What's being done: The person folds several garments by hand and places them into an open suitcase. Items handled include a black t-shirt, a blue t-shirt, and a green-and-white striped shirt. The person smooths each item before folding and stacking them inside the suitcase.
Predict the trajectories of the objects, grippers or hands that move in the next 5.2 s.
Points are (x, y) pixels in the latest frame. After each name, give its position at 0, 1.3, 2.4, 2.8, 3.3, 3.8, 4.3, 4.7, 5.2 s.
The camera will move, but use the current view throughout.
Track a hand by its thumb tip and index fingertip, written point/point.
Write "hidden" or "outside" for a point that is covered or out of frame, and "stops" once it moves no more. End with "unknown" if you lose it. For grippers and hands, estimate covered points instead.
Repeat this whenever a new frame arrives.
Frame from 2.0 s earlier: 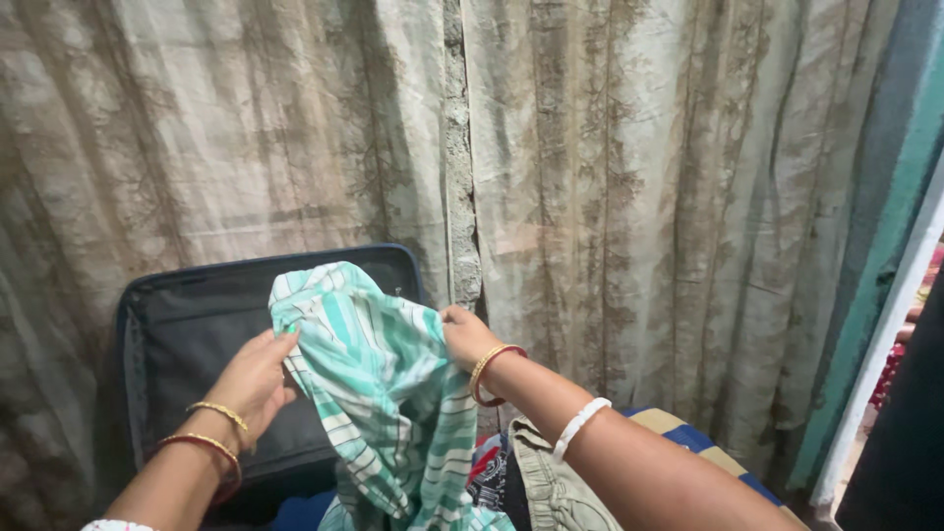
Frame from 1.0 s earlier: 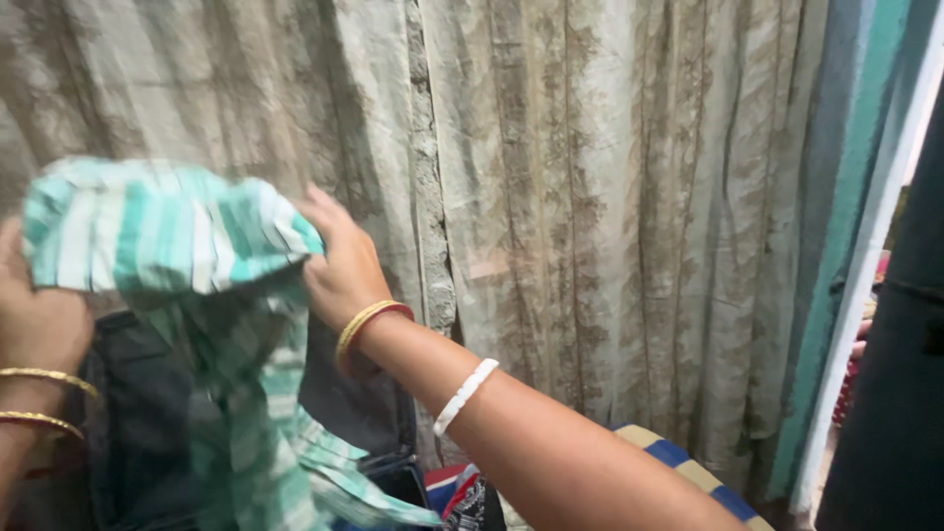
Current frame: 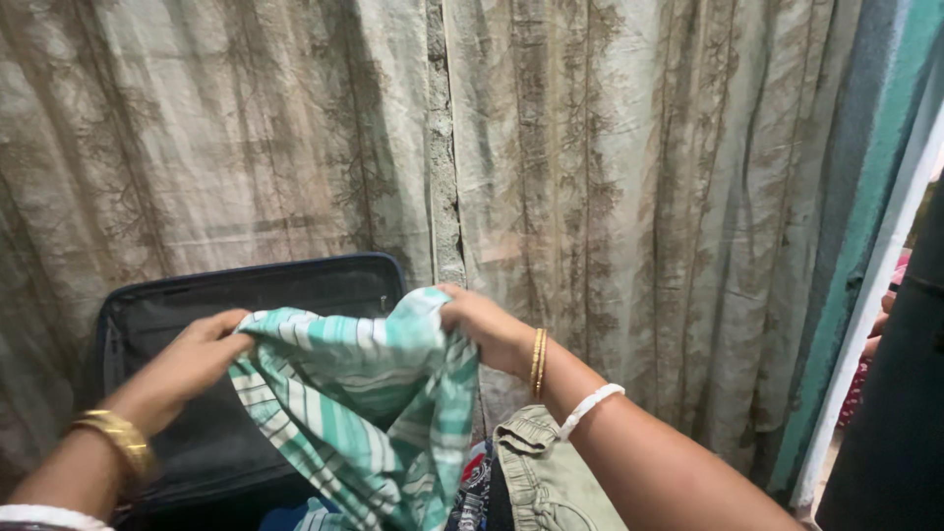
green-and-white striped shirt: (376, 406) (385, 390) (364, 415) (339, 423) (372, 423) (334, 413) (304, 375) (201, 248) (308, 368)
left hand: (256, 335)/(269, 324) (329, 345)/(319, 296) (309, 355)/(331, 339) (259, 334)/(303, 360) (312, 419)/(314, 387) (261, 318)/(276, 342) (216, 337)/(211, 333) (20, 70)/(33, 26) (189, 283)/(213, 281)
right hand: (433, 324)/(411, 298) (359, 254)/(378, 238) (362, 274)/(345, 295) (357, 336)/(352, 345) (381, 305)/(366, 318) (402, 292)/(387, 312) (391, 284)/(383, 292) (314, 140)/(264, 50) (370, 243)/(366, 253)

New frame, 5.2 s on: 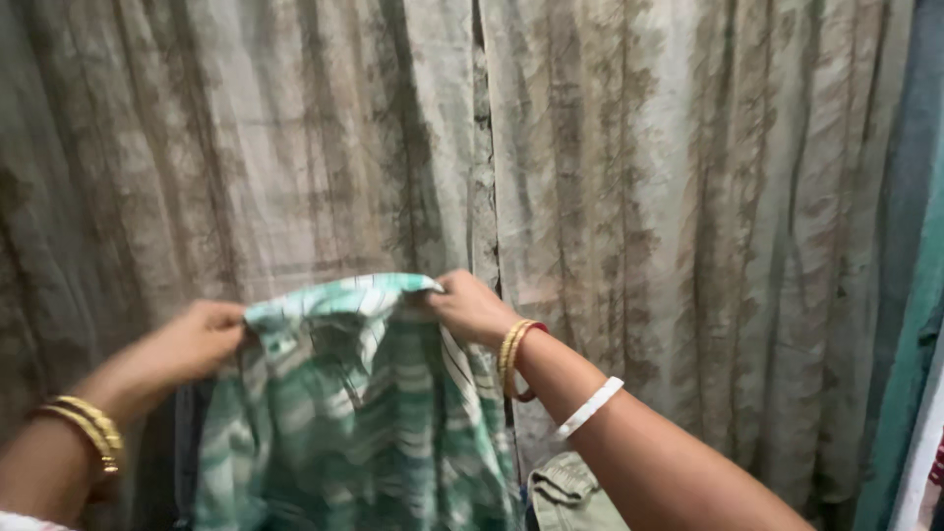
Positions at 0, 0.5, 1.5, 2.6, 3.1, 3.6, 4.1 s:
green-and-white striped shirt: (354, 413) (352, 449) (363, 413) (385, 337) (433, 368) (444, 353) (458, 299)
left hand: (255, 328)/(274, 326) (277, 371)/(299, 377) (331, 286)/(339, 260) (310, 331)/(316, 321) (352, 377)/(341, 370) (379, 331)/(374, 326) (321, 345)/(315, 320)
right hand: (419, 297)/(413, 305) (394, 351)/(381, 368) (358, 300)/(360, 289) (356, 145)/(357, 137) (427, 194)/(424, 182) (425, 193)/(422, 180) (493, 116)/(497, 99)

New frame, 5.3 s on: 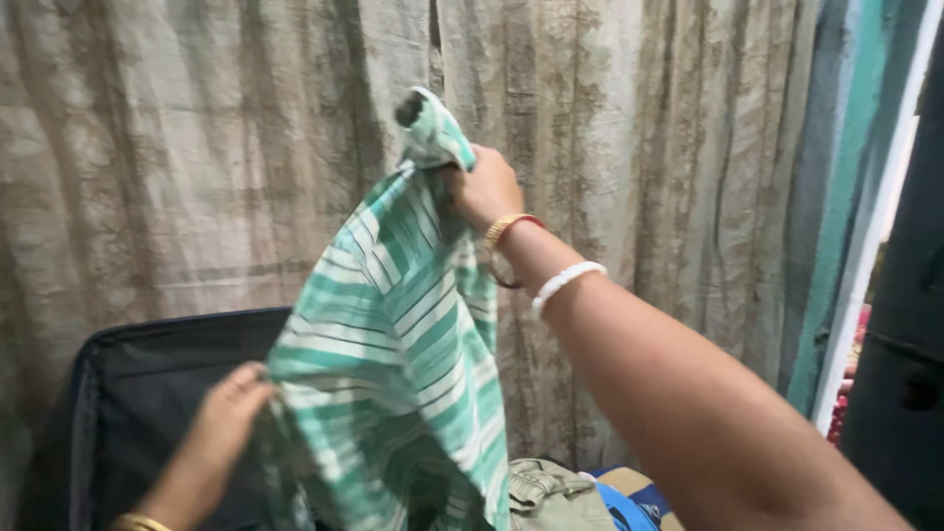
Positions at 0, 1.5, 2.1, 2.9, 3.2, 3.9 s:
green-and-white striped shirt: (406, 347) (329, 424) (192, 433) outside outside outside
left hand: (266, 389)/(276, 381) (216, 310)/(249, 298) (163, 347)/(172, 347) outside outside outside
right hand: (443, 171)/(441, 162) (304, 300)/(330, 264) (318, 377)/(318, 373) (681, 511)/outside outside outside

